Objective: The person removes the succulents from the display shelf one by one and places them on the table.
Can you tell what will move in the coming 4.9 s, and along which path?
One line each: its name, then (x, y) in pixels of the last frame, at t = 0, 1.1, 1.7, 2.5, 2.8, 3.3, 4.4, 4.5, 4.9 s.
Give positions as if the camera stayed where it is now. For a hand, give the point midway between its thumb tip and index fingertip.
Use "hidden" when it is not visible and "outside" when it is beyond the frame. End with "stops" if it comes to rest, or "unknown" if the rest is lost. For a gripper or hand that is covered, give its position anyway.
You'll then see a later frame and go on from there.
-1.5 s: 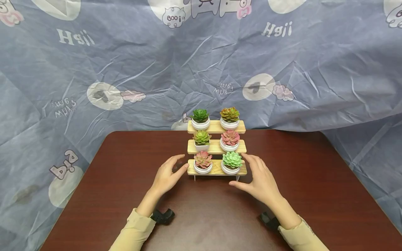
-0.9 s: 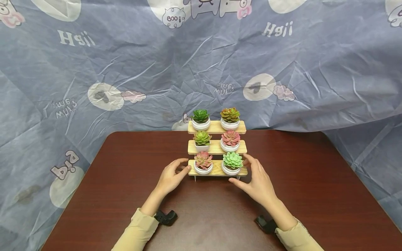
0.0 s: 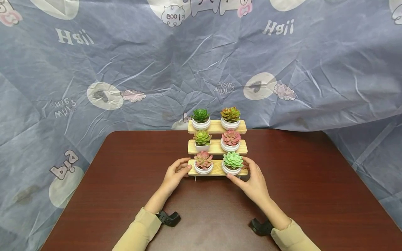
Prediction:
mint green succulent in round white pot: (232, 163) (231, 167) (224, 172) (211, 184) (205, 189) (200, 189) (196, 192) stops
right hand: (239, 168) (236, 172) (229, 177) (217, 189) (210, 192) (205, 193) (202, 195) stops

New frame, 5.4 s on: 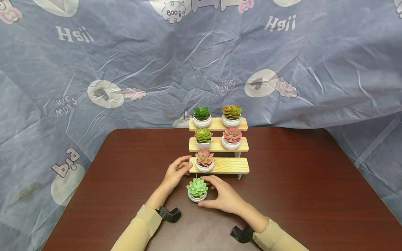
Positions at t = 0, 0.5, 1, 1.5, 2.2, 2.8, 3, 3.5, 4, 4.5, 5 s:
dusty pink-green succulent in round white pot: (205, 160) (205, 160) (205, 160) (205, 160) (204, 160) (206, 160) (206, 161) (208, 163) (209, 167) (212, 170) (216, 174)
right hand: (203, 191) (206, 185) (212, 178) (214, 169) (210, 163) (211, 163) (211, 164) (212, 167) (214, 170) (216, 174) (220, 179)

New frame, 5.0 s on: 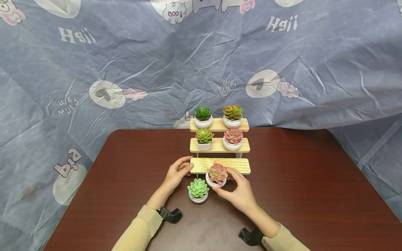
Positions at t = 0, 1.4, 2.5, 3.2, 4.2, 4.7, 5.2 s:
dusty pink-green succulent in round white pot: (217, 175) (218, 191) stops
right hand: (221, 180) (224, 193) (226, 189) (234, 163) (242, 144) stops

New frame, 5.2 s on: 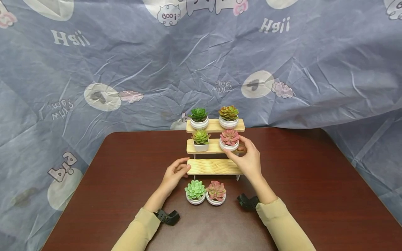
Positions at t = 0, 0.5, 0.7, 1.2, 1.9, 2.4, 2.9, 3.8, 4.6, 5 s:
bright pink succulent in round white pot: (229, 140) (232, 145) (233, 149) (233, 160) (235, 173) (236, 181) (237, 186) (236, 190) stops
right hand: (235, 144) (238, 149) (239, 153) (239, 163) (241, 177) (243, 184) (242, 190) (242, 192) (244, 179) (242, 167)

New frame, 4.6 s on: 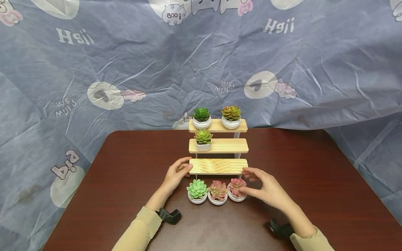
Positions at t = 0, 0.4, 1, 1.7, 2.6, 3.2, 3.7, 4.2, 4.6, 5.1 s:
lime green succulent in square white pot: (203, 139) (203, 139) (203, 139) (203, 139) (203, 140) (210, 145) (220, 150) (232, 157) (240, 162) (248, 169)
right hand: (246, 179) (244, 167) (232, 151) (219, 142) (212, 140) (219, 146) (229, 152) (240, 160) (248, 165) (256, 172)

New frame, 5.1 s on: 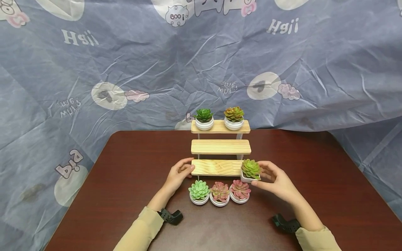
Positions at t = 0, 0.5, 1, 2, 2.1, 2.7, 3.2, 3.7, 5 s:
lime green succulent in square white pot: (251, 171) (258, 175) (261, 180) (258, 187) stops
right hand: (259, 174) (266, 178) (269, 183) (266, 189) (266, 190) (264, 190) (269, 185) (268, 165) (254, 130)

